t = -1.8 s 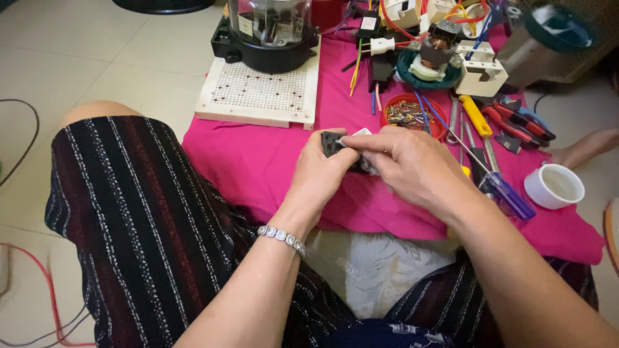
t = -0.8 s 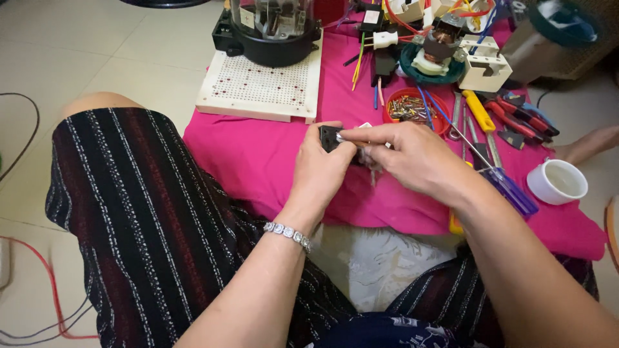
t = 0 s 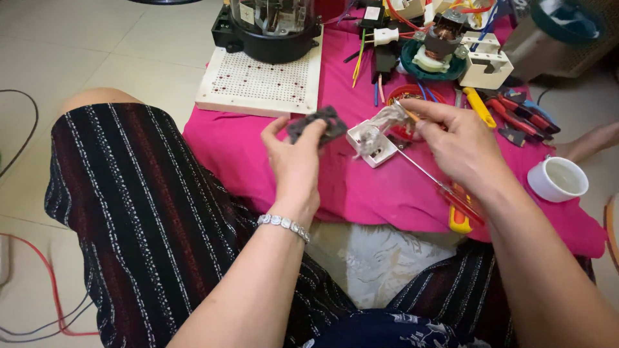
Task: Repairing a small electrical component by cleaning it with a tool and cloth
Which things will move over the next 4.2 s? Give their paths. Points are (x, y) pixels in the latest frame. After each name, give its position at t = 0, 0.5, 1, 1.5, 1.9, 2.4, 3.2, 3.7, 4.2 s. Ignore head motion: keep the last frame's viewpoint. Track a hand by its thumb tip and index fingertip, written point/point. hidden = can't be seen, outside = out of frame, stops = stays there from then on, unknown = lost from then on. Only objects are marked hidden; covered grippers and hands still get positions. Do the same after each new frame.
black plastic socket base: (317, 127) (346, 147) (348, 133) (334, 136) (336, 132) (333, 135) (329, 130) (322, 128) (319, 129)
small orange screwdriver: (413, 116) (403, 111) (374, 132) (371, 140) (363, 146) (361, 145) (353, 140) (346, 138) (346, 141)
small grey cleaning rag: (377, 129) (381, 123) (372, 141) (356, 141) (355, 149) (350, 151) (345, 135) (337, 132) (336, 146)
left hand: (323, 124)/(283, 120) (357, 146)/(316, 110) (355, 134)/(345, 124) (349, 134)/(340, 127) (347, 141)/(341, 131) (347, 140)/(342, 134) (342, 138)/(330, 132) (329, 134)/(323, 131) (329, 132)/(323, 132)
right hand: (420, 130)/(399, 104) (410, 123)/(398, 95) (381, 145)/(366, 118) (379, 151)/(366, 120) (373, 158)/(359, 134) (371, 156)/(357, 139) (361, 149)/(351, 134) (353, 150)/(342, 130) (353, 155)/(334, 135)

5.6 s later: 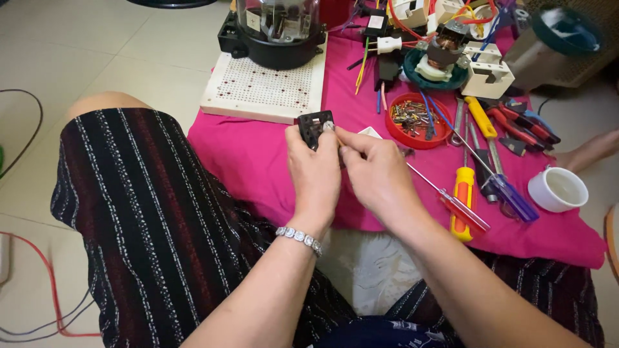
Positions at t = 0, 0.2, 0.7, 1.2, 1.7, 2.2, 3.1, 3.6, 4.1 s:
black plastic socket base: (315, 130) (313, 130) (314, 129) (318, 135) (322, 137) (324, 138) (325, 143) stops
small orange screwdriver: (341, 147) (359, 201) (359, 195) (359, 189) (358, 187) (362, 186) (359, 186) (364, 191) (363, 192)
small grey cleaning rag: (329, 129) (326, 128) (328, 127) (330, 133) (333, 136) (335, 137) (337, 143) stops
left hand: (331, 134)/(319, 136) (331, 134)/(318, 137) (332, 133)/(317, 136) (334, 140)/(323, 142) (336, 143)/(325, 144) (337, 145)/(327, 144) (338, 145)/(329, 151) (337, 151)/(328, 151) (336, 152)/(331, 149)
right hand: (346, 154)/(334, 133) (338, 152)/(336, 135) (344, 153)/(331, 130) (335, 156)/(333, 135) (340, 159)/(338, 138) (344, 157)/(341, 140) (346, 161)/(344, 143) (343, 165)/(336, 144) (342, 164)/(335, 148)

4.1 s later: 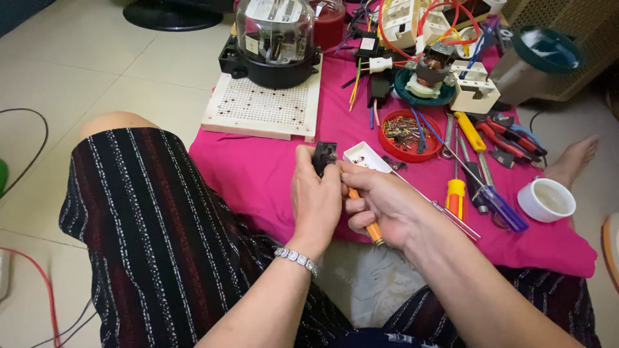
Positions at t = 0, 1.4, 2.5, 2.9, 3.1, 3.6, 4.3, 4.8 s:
small orange screwdriver: (359, 203) (362, 199) (366, 168) (367, 157) (363, 161) (351, 170) (368, 194) (368, 190)
small grey cleaning rag: (334, 159) (336, 156) (339, 178) (352, 159) (347, 169) (338, 168) stops
left hand: (331, 165)/(327, 162) (335, 164)/(329, 161) (329, 151)/(319, 155) (331, 146)/(321, 155) (346, 149)/(322, 150) (334, 153)/(317, 153) stops
right hand: (337, 177)/(331, 161) (342, 174)/(337, 158) (349, 176)/(334, 150) (363, 164)/(352, 138) (360, 176)/(344, 151) (359, 179)/(341, 151) (355, 177)/(344, 149) (356, 173)/(346, 146)

